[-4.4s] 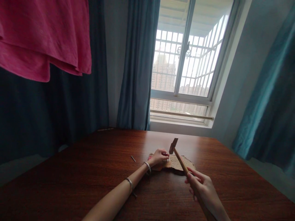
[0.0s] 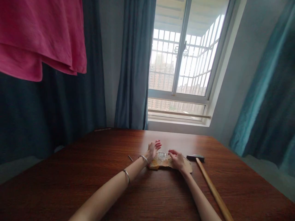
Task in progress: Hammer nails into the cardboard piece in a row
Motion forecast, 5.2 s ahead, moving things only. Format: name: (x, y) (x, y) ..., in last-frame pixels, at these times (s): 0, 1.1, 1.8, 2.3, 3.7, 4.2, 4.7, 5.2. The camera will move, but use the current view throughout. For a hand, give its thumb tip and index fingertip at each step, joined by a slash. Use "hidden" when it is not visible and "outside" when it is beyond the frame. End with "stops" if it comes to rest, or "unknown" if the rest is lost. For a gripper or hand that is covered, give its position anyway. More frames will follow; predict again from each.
wooden-handled hammer: (208, 180) (208, 180) (208, 180) (208, 180) (185, 168) (182, 169) stops
left hand: (158, 140)/(159, 141) (168, 155)/(168, 152) (168, 155)/(167, 154) stops
right hand: (169, 152)/(168, 151) (169, 156)/(167, 157) (169, 157)/(166, 158) (210, 178)/(208, 173) (192, 179)/(189, 172) (189, 179)/(185, 172) stops

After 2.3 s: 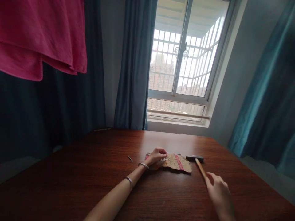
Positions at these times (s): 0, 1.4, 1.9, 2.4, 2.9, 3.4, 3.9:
wooden-handled hammer: (206, 178) (185, 169) (182, 170) (182, 171) (182, 169) (183, 170) (205, 175)
right hand: (209, 179)/(208, 174) (192, 180)/(189, 173) (188, 181)/(185, 173) (188, 181)/(185, 173) (189, 180)/(186, 172) (190, 181)/(187, 173) (210, 186)/(211, 183)

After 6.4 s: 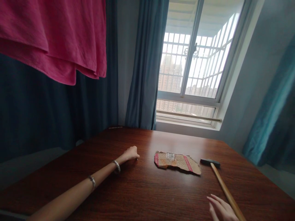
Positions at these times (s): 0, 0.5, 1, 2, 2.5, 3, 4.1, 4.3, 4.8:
metal nail: (138, 158) (148, 155) (170, 164) (177, 154) stops
left hand: (137, 157)/(137, 157) (148, 157)/(147, 159) (171, 168)/(170, 170) (166, 137)/(169, 141) (167, 140)/(169, 143) (169, 141)/(171, 145) (177, 155)/(176, 154) stops

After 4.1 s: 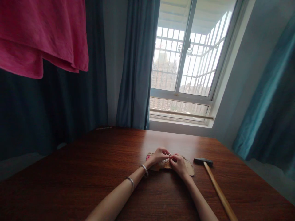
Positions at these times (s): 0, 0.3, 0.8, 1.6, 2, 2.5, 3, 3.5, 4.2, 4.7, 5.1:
wooden-handled hammer: (216, 185) (216, 185) (216, 185) (201, 174) (189, 172) (188, 172) (187, 171) (187, 172) (189, 172) (184, 172) (183, 172)
right hand: (171, 159)/(169, 160) (175, 157)/(174, 156) (225, 196)/(231, 194) (207, 183)/(202, 191) (193, 182)/(195, 192) (192, 180)/(192, 190) (191, 181)/(191, 190) (191, 181)/(192, 191) (193, 181)/(192, 188) (188, 181)/(186, 187) (187, 180)/(186, 186)

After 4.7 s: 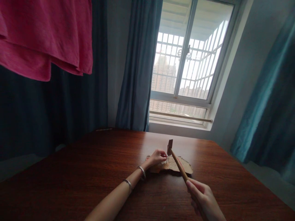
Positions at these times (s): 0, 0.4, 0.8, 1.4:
wooden-handled hammer: (183, 173) (182, 173) (182, 173) (195, 175)
left hand: (165, 159)/(167, 158) (166, 159)/(167, 159) (166, 159)/(167, 158) (166, 152)/(167, 146)
right hand: (187, 181)/(186, 188) (187, 181)/(185, 186) (185, 180)/(185, 187) (198, 183)/(196, 178)

